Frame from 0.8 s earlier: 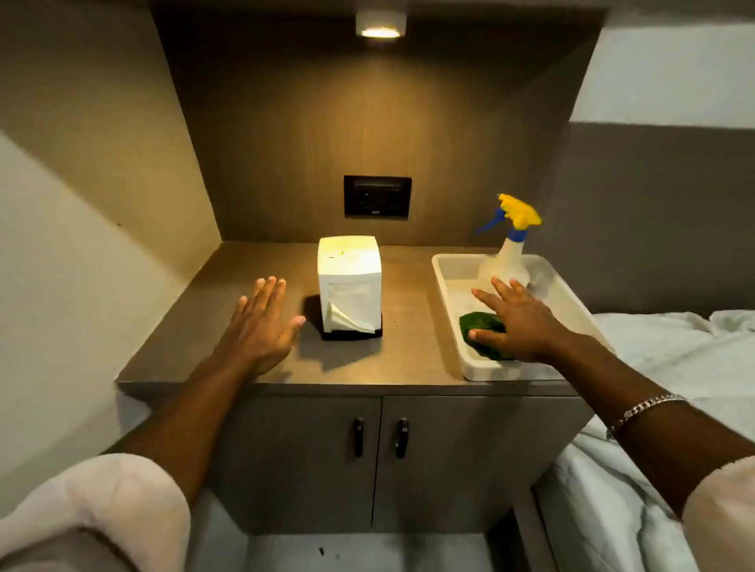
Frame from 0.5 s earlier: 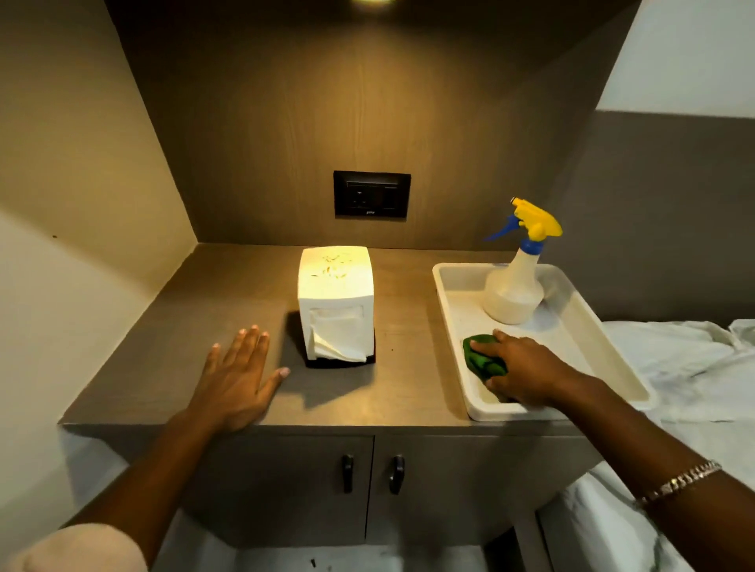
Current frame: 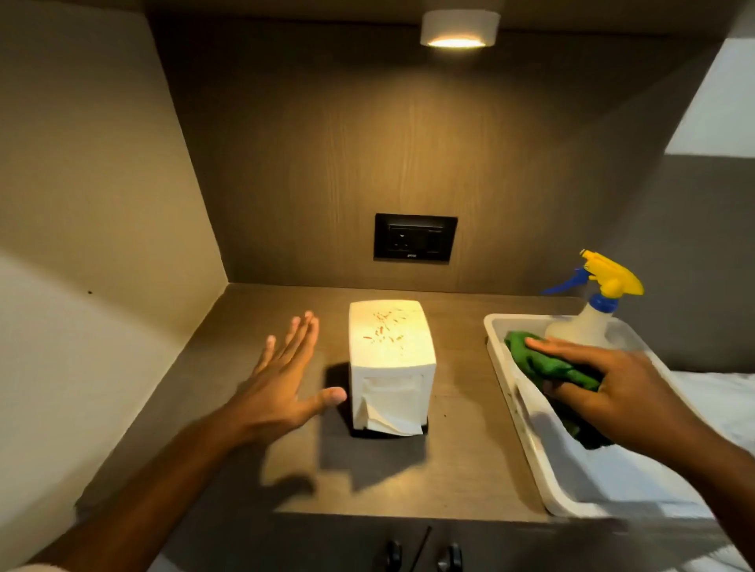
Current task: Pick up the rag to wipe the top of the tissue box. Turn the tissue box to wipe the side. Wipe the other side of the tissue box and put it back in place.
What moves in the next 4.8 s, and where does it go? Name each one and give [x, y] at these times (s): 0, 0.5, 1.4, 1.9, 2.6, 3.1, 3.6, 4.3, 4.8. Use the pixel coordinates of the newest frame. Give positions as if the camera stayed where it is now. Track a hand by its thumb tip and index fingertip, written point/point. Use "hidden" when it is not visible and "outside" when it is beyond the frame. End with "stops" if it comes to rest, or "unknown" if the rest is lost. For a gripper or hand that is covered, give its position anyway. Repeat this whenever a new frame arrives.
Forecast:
green rag: [552, 375] [393, 329] [362, 329] [461, 362] [463, 428] [445, 344] [447, 330] [406, 492] [453, 479]
white tissue box: [392, 367] [384, 373] [376, 378] [391, 364] [397, 370] [375, 366] [368, 364] [375, 370] [391, 368]
left hand: [341, 391]/[314, 315] [373, 377]/[369, 284] [367, 375]/[373, 297] [361, 376]/[379, 306] [424, 371]/[446, 308] [414, 325]/[427, 294] [412, 323]/[423, 294] [381, 373]/[422, 310] [427, 366]/[415, 304]
right hand: [547, 383]/[529, 339] [383, 356]/[374, 315] [361, 359]/[345, 320] [444, 337]/[437, 315] [459, 408]/[473, 385] [432, 347]/[439, 324] [427, 333]/[436, 308] [398, 474]/[417, 441] [453, 457]/[469, 421]

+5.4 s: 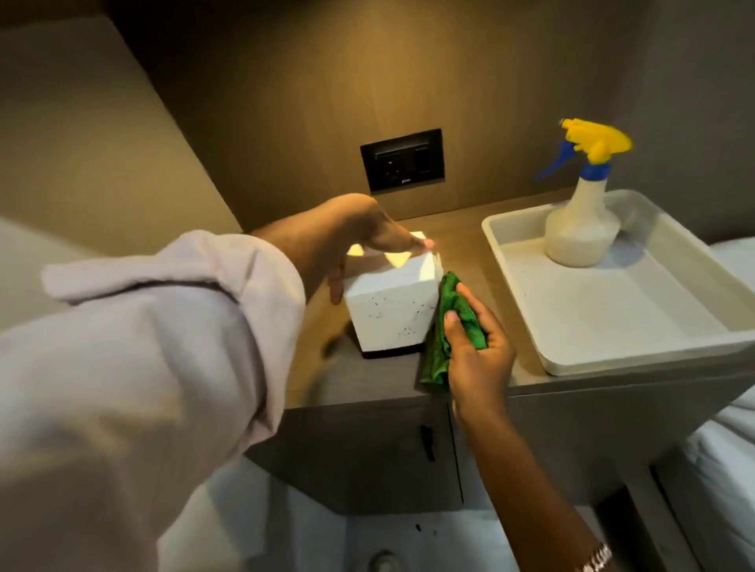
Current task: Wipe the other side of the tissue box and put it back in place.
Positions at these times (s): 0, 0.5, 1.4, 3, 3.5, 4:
green rag: [451, 329] [447, 316] [391, 309] [568, 305] [566, 305] [574, 304]
left hand: [433, 258]/[363, 258] [398, 250]/[409, 212] [392, 255]/[422, 221] [360, 294]/[414, 234] unknown
right hand: [450, 314]/[463, 288] [441, 310]/[457, 279] [380, 313]/[415, 293] [563, 329]/[549, 293] [561, 326]/[549, 288] [561, 321]/[553, 274]

